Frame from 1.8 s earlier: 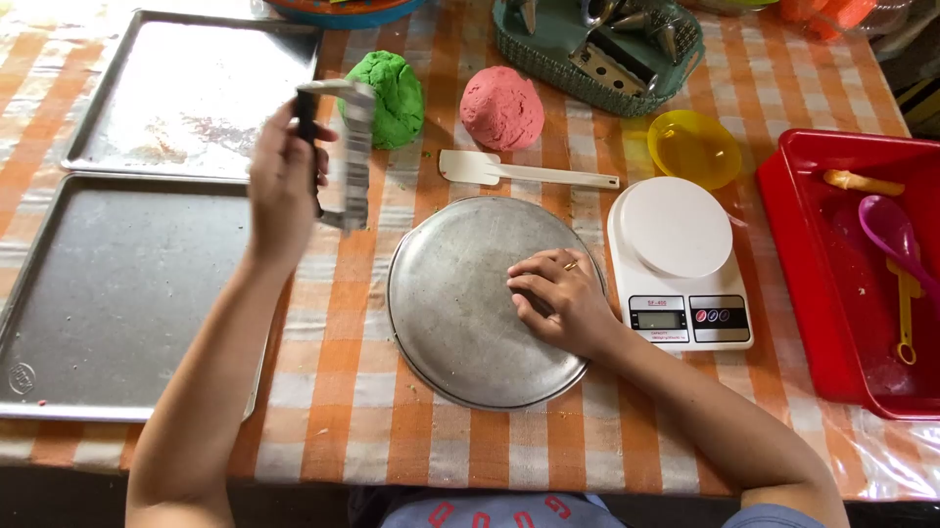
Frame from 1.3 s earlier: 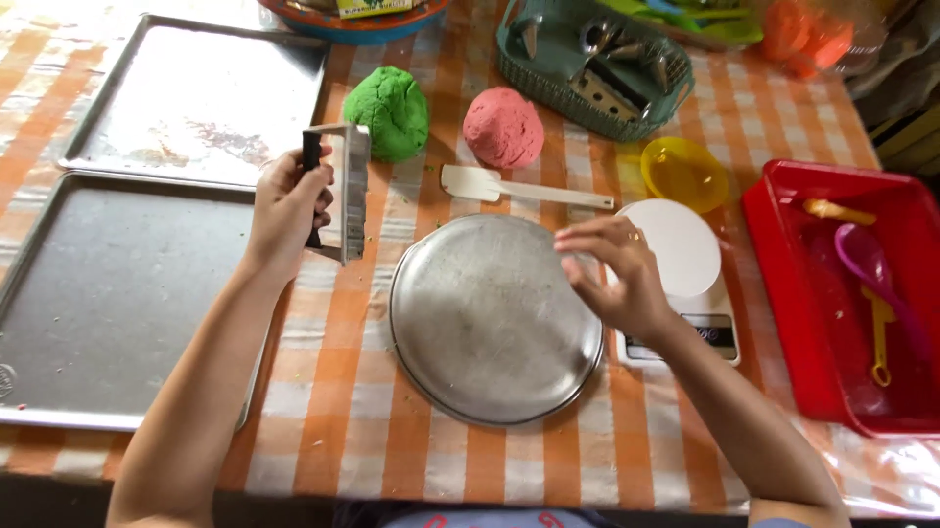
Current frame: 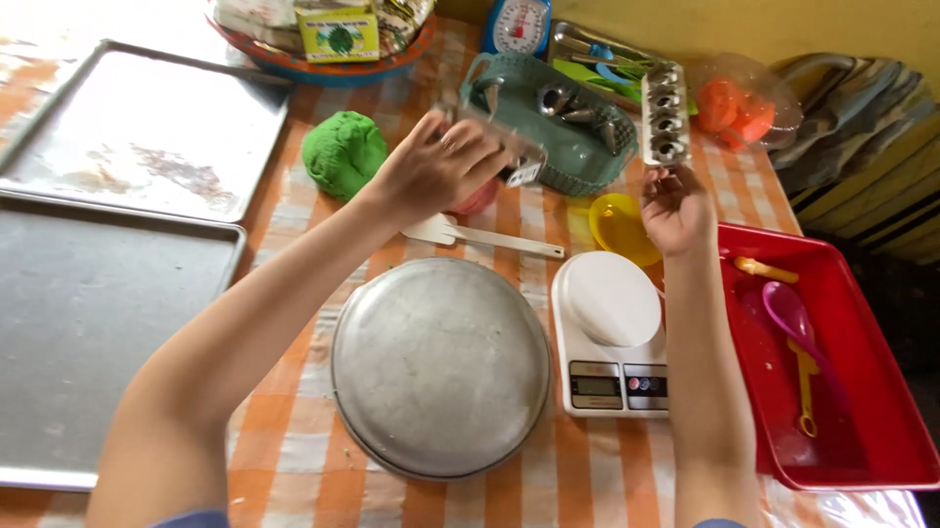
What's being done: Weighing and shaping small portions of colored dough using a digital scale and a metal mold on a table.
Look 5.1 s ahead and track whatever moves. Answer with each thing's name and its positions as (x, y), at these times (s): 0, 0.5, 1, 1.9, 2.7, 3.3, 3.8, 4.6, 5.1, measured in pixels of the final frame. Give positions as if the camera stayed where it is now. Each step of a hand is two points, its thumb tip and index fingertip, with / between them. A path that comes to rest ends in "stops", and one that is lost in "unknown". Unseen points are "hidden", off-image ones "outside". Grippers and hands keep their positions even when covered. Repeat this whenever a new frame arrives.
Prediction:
metal multi-cavity mold with black handle: (499, 142) (538, 128) (555, 143) stops
metal flower-shaped mold with black handle: (665, 114) (755, 124) (707, 136) (330, 257) (313, 272) (313, 272) (314, 272) (322, 283) (314, 277)
left hand: (494, 153)/(495, 156) (543, 147)/(560, 146) (562, 176)/(581, 116) (310, 290)/(311, 257) (301, 315)/(278, 268) (305, 313)/(280, 267) (298, 314)/(280, 268) (324, 336)/(290, 275) (360, 407)/(344, 328)
right hand: (673, 162)/(669, 165) (756, 188)/(741, 189) (731, 192)/(707, 185) (573, 233)/(580, 208) (628, 238)/(612, 243) (658, 226)/(643, 229) (554, 275)/(525, 279) (469, 389)/(468, 332) (410, 456)/(403, 370)

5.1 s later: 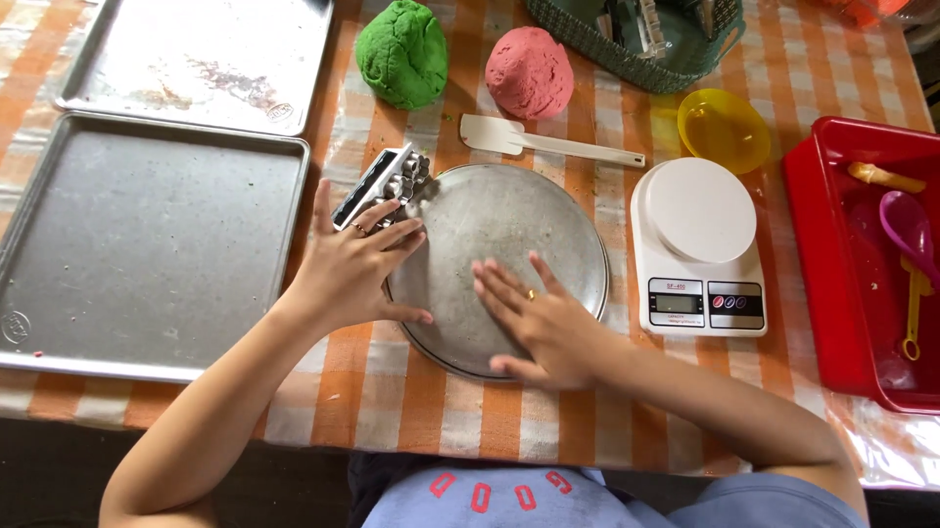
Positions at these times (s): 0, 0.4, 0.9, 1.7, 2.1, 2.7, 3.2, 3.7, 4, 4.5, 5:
left hand: (435, 320)/(415, 244) (433, 321)/(419, 244) (435, 326)/(426, 249) (441, 328)/(427, 249) (441, 328)/(427, 248) (435, 331)/(433, 237) (435, 329)/(433, 238) (437, 331)/(434, 242) (441, 330)/(432, 251) (437, 331)/(430, 251) (439, 331)/(423, 229)
right hand: (488, 366)/(476, 285) (507, 291)/(519, 223) (491, 361)/(478, 275) (539, 289)/(550, 220) (537, 369)/(534, 279) (712, 184)/(711, 146) (716, 138)/(698, 141) (725, 145)/(705, 111) (537, 252)/(487, 233) (460, 374)/(437, 304) (443, 333)/(443, 248)

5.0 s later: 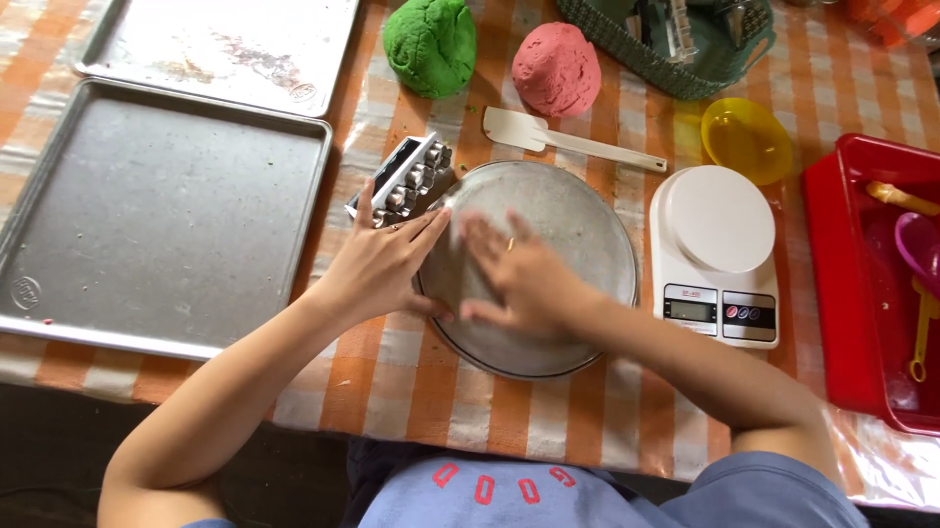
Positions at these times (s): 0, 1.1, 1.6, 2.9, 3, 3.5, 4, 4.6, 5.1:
right hand: (459, 323)/(462, 239) (559, 377)/(557, 285) (471, 440)/(450, 320) (467, 278)/(474, 193) (465, 334)/(461, 236) (577, 310)/(581, 234) (518, 398)/(508, 291) (549, 357)/(562, 266) (576, 380)/(596, 286)

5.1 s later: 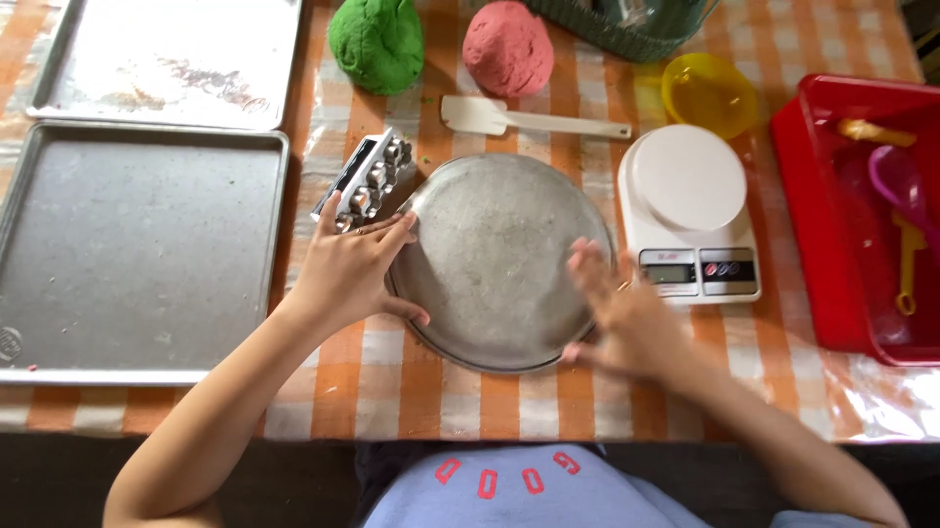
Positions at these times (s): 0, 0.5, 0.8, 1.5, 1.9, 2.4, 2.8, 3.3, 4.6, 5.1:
left hand: (430, 325)/(409, 228) (427, 324)/(408, 234) (427, 326)/(403, 223) (430, 333)/(404, 189) (426, 333)/(406, 192) (428, 333)/(405, 197) (430, 332)/(406, 197) (430, 335)/(403, 187) (428, 331)/(412, 199) (428, 333)/(412, 203)
right hand: (563, 358)/(570, 262) (550, 309)/(574, 232) (453, 243)/(469, 176) (482, 445)/(450, 350) (512, 281)/(520, 204) (536, 267)/(548, 197) (484, 359)/(470, 271) (411, 260)/(413, 196) (517, 367)/(503, 284) (489, 388)/(472, 298)

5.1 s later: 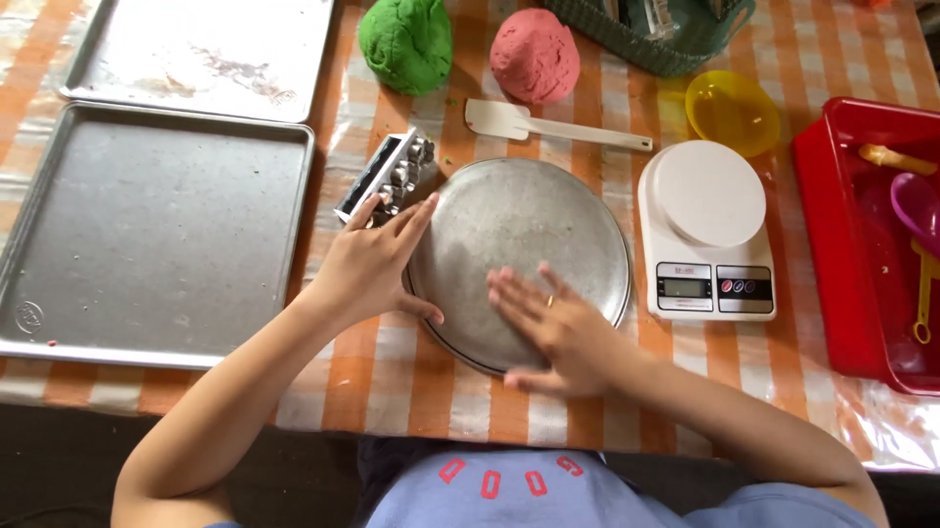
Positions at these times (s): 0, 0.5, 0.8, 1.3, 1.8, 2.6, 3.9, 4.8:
left hand: (442, 330)/(435, 200) (440, 330)/(431, 195) (441, 328)/(432, 194) (441, 329)/(436, 196) (439, 322)/(433, 196) (437, 317)/(421, 185) (436, 311)/(425, 189) (435, 318)/(424, 189)
right hand: (502, 389)/(489, 297) (507, 445)/(483, 341) (573, 362)/(587, 274) (580, 383)/(602, 287) (572, 350)/(596, 269) (476, 387)/(470, 295) (478, 211)/(494, 159) (582, 316)/(597, 243)

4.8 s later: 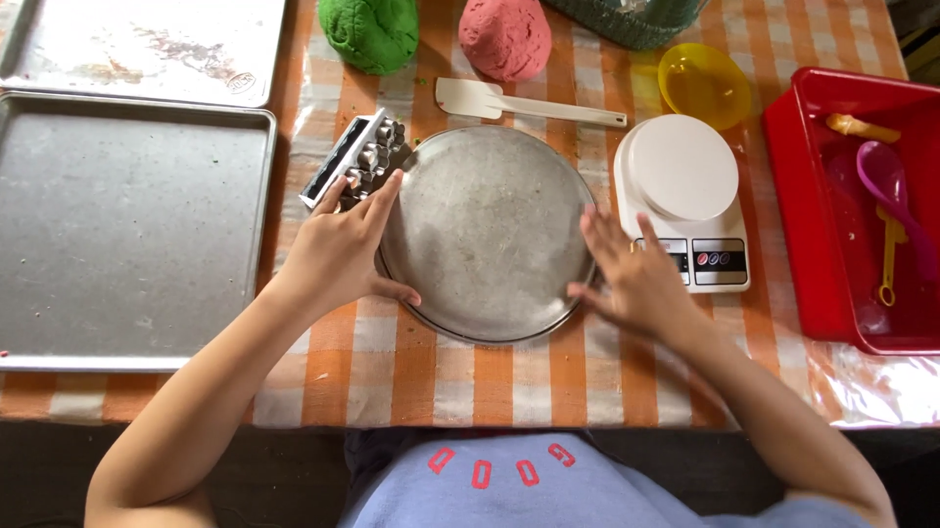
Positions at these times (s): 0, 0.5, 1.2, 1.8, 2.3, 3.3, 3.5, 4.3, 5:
metal flower-shaped mold with black handle: (355, 158) (355, 158) (355, 158) (355, 158) (361, 151) (363, 157) (379, 153) (396, 121) (542, 173)
left hand: (418, 307)/(400, 174) (414, 303)/(402, 179) (424, 305)/(404, 178) (422, 311)/(407, 180) (388, 227)/(380, 183) (318, 199)/(349, 166) (351, 165)/(355, 146) (392, 170)/(362, 123) (529, 207)/(519, 160)
right hand: (566, 297)/(579, 223) (438, 387)/(423, 282) (546, 339)/(556, 255) (605, 293)/(606, 234) (707, 66)/(705, 110) (789, 56)/(750, 63) (734, 80)/(731, 57) (784, 41)/(776, 21) (633, 172)/(605, 167)

